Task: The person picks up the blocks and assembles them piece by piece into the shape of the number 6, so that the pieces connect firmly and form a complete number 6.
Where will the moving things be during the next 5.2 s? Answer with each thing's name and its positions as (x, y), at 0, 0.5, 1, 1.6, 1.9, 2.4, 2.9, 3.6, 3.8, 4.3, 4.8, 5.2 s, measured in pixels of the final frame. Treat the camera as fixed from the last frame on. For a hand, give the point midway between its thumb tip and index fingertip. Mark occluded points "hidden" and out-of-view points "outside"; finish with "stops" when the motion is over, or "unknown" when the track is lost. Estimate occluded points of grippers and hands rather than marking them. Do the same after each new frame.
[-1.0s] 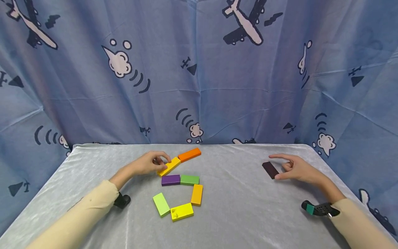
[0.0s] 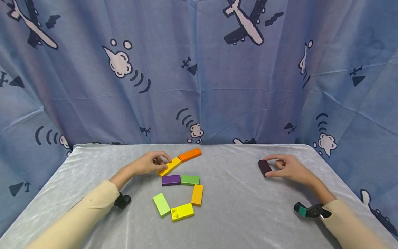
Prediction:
dark brown block: (265, 168) (252, 170) (235, 172) (206, 173) (191, 175) (174, 178) (161, 183) (154, 184) stops
right hand: (271, 167) (258, 168) (241, 171) (212, 173) (197, 174) (180, 178) (167, 183) (160, 182) stops

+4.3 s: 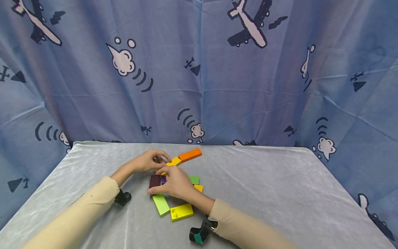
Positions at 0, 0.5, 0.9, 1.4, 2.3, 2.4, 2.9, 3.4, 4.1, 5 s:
right hand: (159, 183) (158, 183) (158, 183) (159, 183) (160, 184) (159, 184) (160, 184) (161, 184) (165, 184) (166, 208)

